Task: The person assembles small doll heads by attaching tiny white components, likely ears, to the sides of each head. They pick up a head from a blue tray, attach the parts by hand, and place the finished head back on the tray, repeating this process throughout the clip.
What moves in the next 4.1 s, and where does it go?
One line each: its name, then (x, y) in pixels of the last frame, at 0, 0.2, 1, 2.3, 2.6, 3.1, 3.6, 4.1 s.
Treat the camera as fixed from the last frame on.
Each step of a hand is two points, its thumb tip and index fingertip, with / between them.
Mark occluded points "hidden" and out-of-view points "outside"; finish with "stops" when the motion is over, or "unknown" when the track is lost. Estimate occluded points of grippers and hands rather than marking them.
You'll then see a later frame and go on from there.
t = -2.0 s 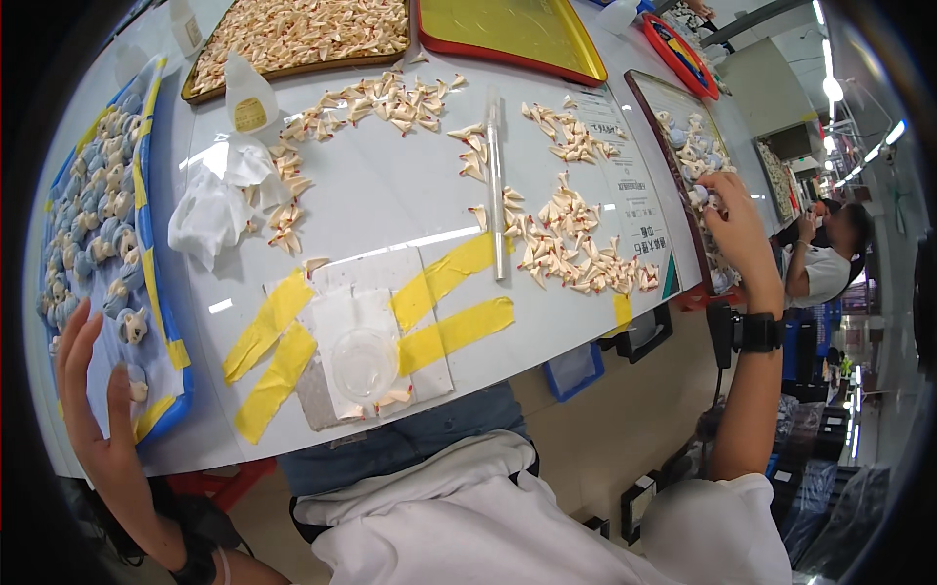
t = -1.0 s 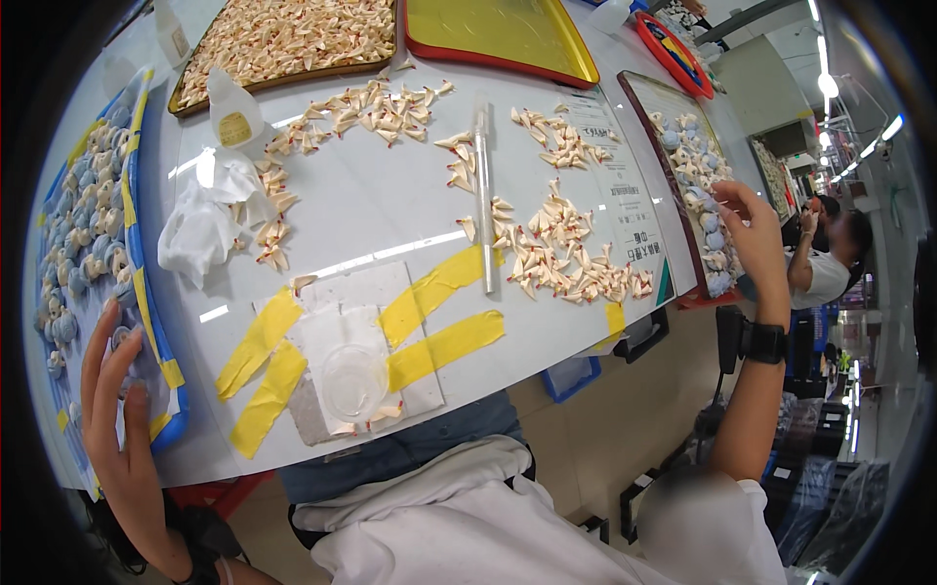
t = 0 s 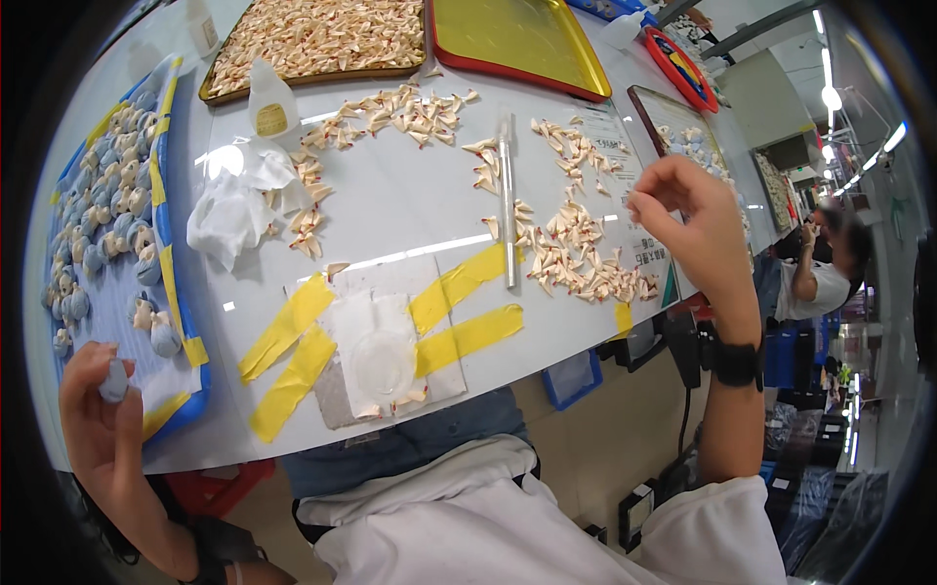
blue-haired doll head: (114, 380) (163, 455) (339, 488) (324, 477) (338, 515) (419, 487) (447, 502) (442, 491)
small pointed doll ear: (630, 202) (659, 239) (496, 320) (401, 372) (501, 373) (514, 472) (454, 518) hidden
left hand: (126, 398)/(102, 353) (183, 502)/(151, 436) (360, 539)/(307, 460) (326, 514)/(286, 438) (344, 553)/(294, 488) (431, 557)/(404, 457) (465, 532)/(424, 482) (438, 511)/(391, 479)
right hand: (644, 203)/(646, 196) (667, 249)/(671, 233) (514, 319)/(517, 296) (422, 365)/(408, 350) (487, 381)/(525, 344) (507, 496)/(548, 428) (456, 501)/(479, 507) (441, 497)/(428, 514)

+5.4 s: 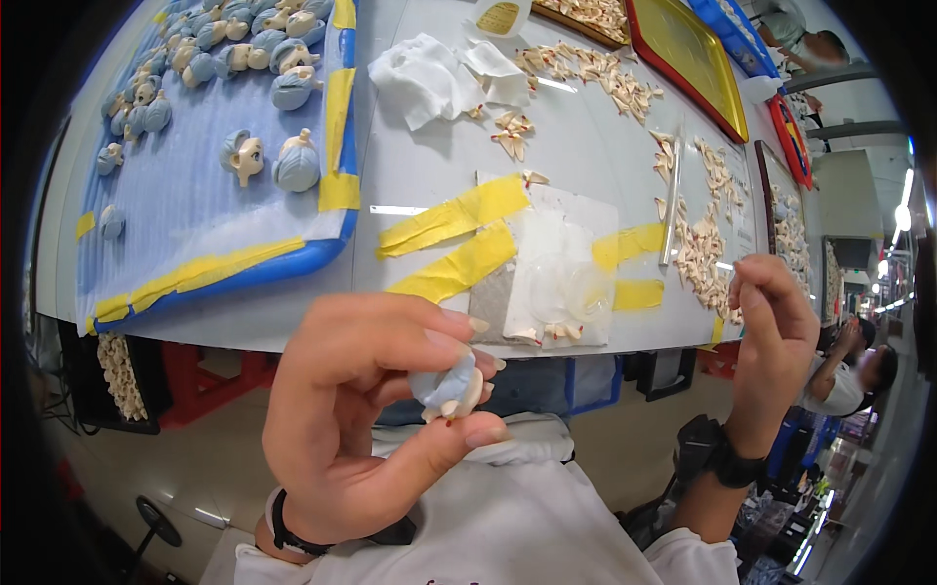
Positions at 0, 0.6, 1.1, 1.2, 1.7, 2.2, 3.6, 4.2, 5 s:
blue-haired doll head: (447, 385) (477, 394) (467, 401) (469, 378) (506, 393) (522, 400) (584, 422) (610, 439) (810, 316)
small pointed doll ear: (436, 411) (452, 409) (463, 398) (466, 395) (478, 383) (498, 407) (551, 428) (580, 446) hidden
small pointed doll ear: hidden (666, 297) (613, 293) (611, 294) (607, 293) (613, 401) (598, 420) (641, 443) hidden
left hand: (507, 435)/(432, 344) (493, 459)/(478, 349) (484, 439)/(462, 362) (493, 446)/(471, 367) (532, 476)/(502, 359) (566, 453)/(501, 323) (626, 463)/(552, 364) (646, 496)/(574, 377) (270, 316)/(253, 254)
right hand: (746, 289)/(741, 271) (676, 307)/(696, 293) (647, 297)/(657, 288) (645, 296)/(655, 287) (636, 300)/(657, 283) (618, 395)/(644, 370) (601, 458)/(627, 421) (622, 485)/(656, 422) (804, 316)/(803, 299)

